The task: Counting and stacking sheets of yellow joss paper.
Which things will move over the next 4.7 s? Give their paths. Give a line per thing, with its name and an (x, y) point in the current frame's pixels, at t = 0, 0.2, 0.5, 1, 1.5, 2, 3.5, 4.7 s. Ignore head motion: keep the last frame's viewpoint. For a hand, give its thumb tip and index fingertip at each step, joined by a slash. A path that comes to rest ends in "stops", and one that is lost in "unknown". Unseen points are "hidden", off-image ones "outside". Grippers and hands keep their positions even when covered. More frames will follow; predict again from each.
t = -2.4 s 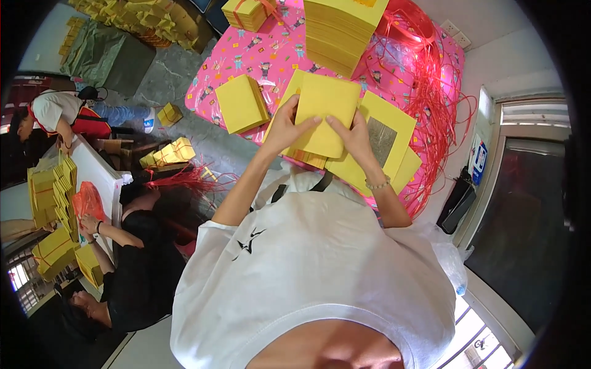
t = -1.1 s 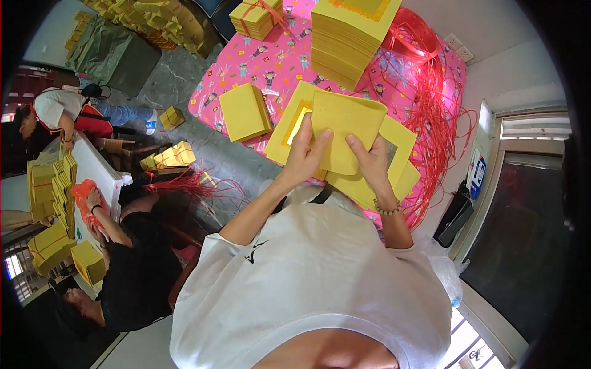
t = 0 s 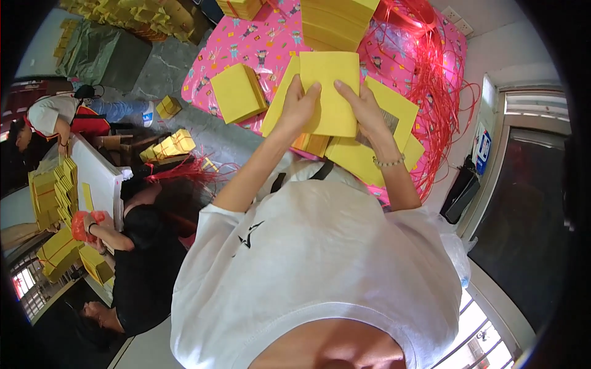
folded sheaf of yellow joss paper: (330, 93) (328, 97) (322, 101) (317, 105) (309, 97) (298, 91) (236, 94) (232, 92)
left hand: (319, 84)/(317, 73) (316, 90)/(312, 76) (311, 94)/(309, 79) (304, 96)/(303, 80) (298, 88)/(297, 75) (286, 86)/(284, 72) (230, 95)/(227, 90) (279, 133)/(278, 117)
right hand: (339, 82)/(331, 83) (342, 84)/(334, 83) (343, 81)/(334, 81) (338, 95)/(332, 96) (327, 98)/(325, 104) (320, 109)/(318, 113) (317, 130)/(318, 118) (310, 144)/(315, 141)

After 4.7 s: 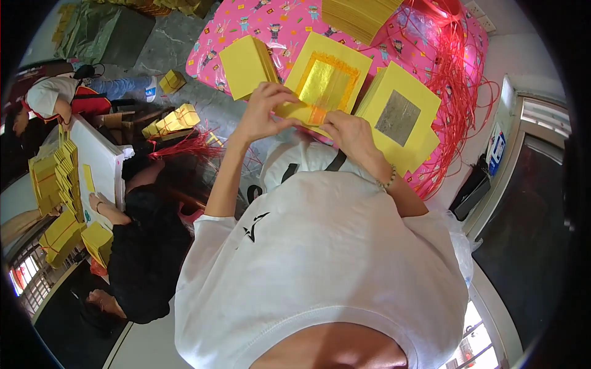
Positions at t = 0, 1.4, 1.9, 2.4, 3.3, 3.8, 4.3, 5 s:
folded sheaf of yellow joss paper: (323, 85) (325, 84) (325, 84) (325, 83) (336, 74) (336, 76) (346, 74) (349, 75)
left hand: (293, 113)/(293, 97) (297, 119)/(300, 110) (298, 119)/(300, 111) (298, 118)/(300, 110) (317, 91)/(319, 82) (326, 83)/(309, 58) (331, 58)/(334, 56) (340, 60)/(343, 56)
right hand: (325, 128)/(331, 125) (327, 125)/(333, 124) (329, 122)/(334, 120) (329, 120)/(334, 119) (346, 92)/(368, 61) (334, 94)/(343, 70) (354, 74)/(351, 64) (357, 76)/(354, 66)

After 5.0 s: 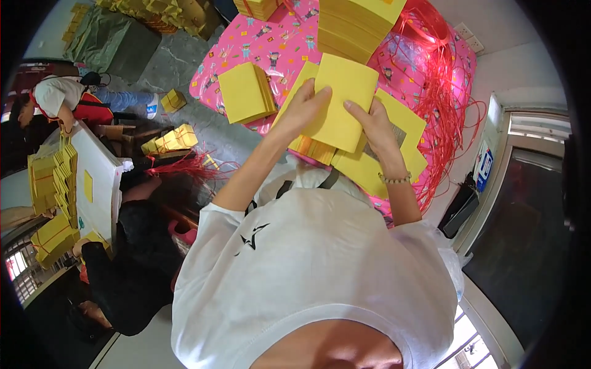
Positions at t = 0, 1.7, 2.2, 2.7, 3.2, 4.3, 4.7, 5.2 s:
folded sheaf of yellow joss paper: (340, 102) (345, 97) (347, 104) (335, 103) (324, 101) (267, 110) (235, 97) (242, 92)
left hand: (331, 89)/(334, 85) (331, 84)/(332, 73) (331, 93)/(331, 80) (319, 91)/(317, 75) (309, 91)/(307, 77) (256, 106)/(256, 95) (226, 96)/(230, 93) (235, 91)/(233, 91)
right hand: (346, 104)/(344, 94) (352, 88)/(344, 84) (365, 81)/(356, 77) (350, 99)/(344, 99) (336, 112)/(333, 113) (288, 104)/(291, 110) (255, 91)/(260, 95) (258, 88)/(265, 86)

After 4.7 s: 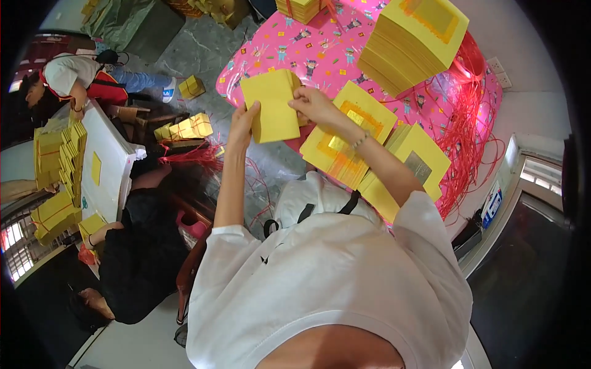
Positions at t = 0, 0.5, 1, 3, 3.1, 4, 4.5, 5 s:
folded sheaf of yellow joss paper: (271, 106) (275, 98) (282, 100) (281, 106) stops
folded sheaf of yellow joss paper: (349, 135) (349, 135) (349, 135) (353, 137) (353, 137) (353, 135) (354, 136) (362, 141)
left hand: (258, 101)/(262, 97) (266, 94)/(263, 93) (274, 99)/(256, 95) (320, 164)/(321, 146) (318, 169)/(323, 155) (320, 157)/(320, 153) (322, 159)/(321, 154) (330, 144)/(340, 139)
right hand: (290, 102)/(294, 106) (291, 95)/(298, 93) (296, 98)/(306, 93) (346, 173)/(351, 170) (348, 170)/(353, 169) (350, 163)/(356, 164) (351, 163)/(356, 163) (381, 144)/(380, 133)

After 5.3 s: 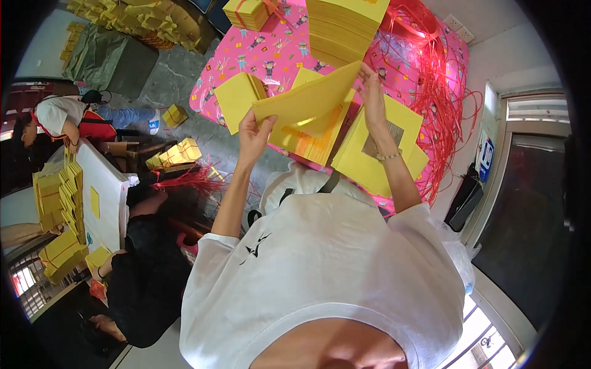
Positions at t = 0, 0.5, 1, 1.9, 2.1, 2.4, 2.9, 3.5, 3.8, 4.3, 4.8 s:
folded sheaf of yellow joss paper: (309, 99) (303, 114) (305, 119) (322, 123) (328, 124) (334, 128) (330, 109) (323, 113) (323, 111) (324, 109) (329, 108)
left hand: (274, 118)/(273, 110) (274, 131)/(264, 120) (275, 133)/(268, 125) (301, 124)/(299, 103) (316, 125)/(316, 102) (324, 125)/(324, 106) (320, 103)/(313, 87) (307, 114)/(306, 101) (309, 116)/(303, 95) (313, 104)/(311, 93) (321, 96)/(320, 92)
right hand: (377, 75)/(361, 66) (370, 83)/(340, 85) (366, 92)/(338, 95) (349, 80)/(327, 91) (342, 95)/(320, 93) (354, 91)/(335, 89) (340, 105)/(338, 95) (327, 123)/(330, 104) (326, 123)/(328, 106) (330, 115)/(330, 102) (337, 102)/(331, 98)

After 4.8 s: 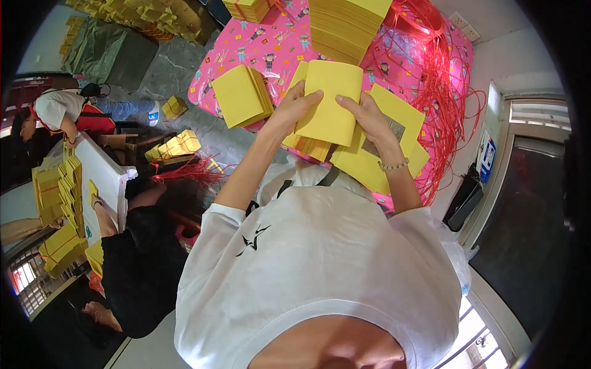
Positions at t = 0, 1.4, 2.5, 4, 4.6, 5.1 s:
folded sheaf of yellow joss paper: (330, 102) (337, 106) (330, 114) (286, 101) (271, 128) (252, 132)
left hand: (322, 91)/(322, 86) (325, 100)/(323, 81) (316, 107)/(316, 90) (273, 97)/(270, 84) (258, 125)/(255, 110) (239, 128)/(237, 115)
right hand: (338, 97)/(332, 93) (342, 108)/(340, 96) (356, 86)/(348, 84) (310, 124)/(311, 129) (288, 107)/(288, 114) (263, 101)/(262, 106)

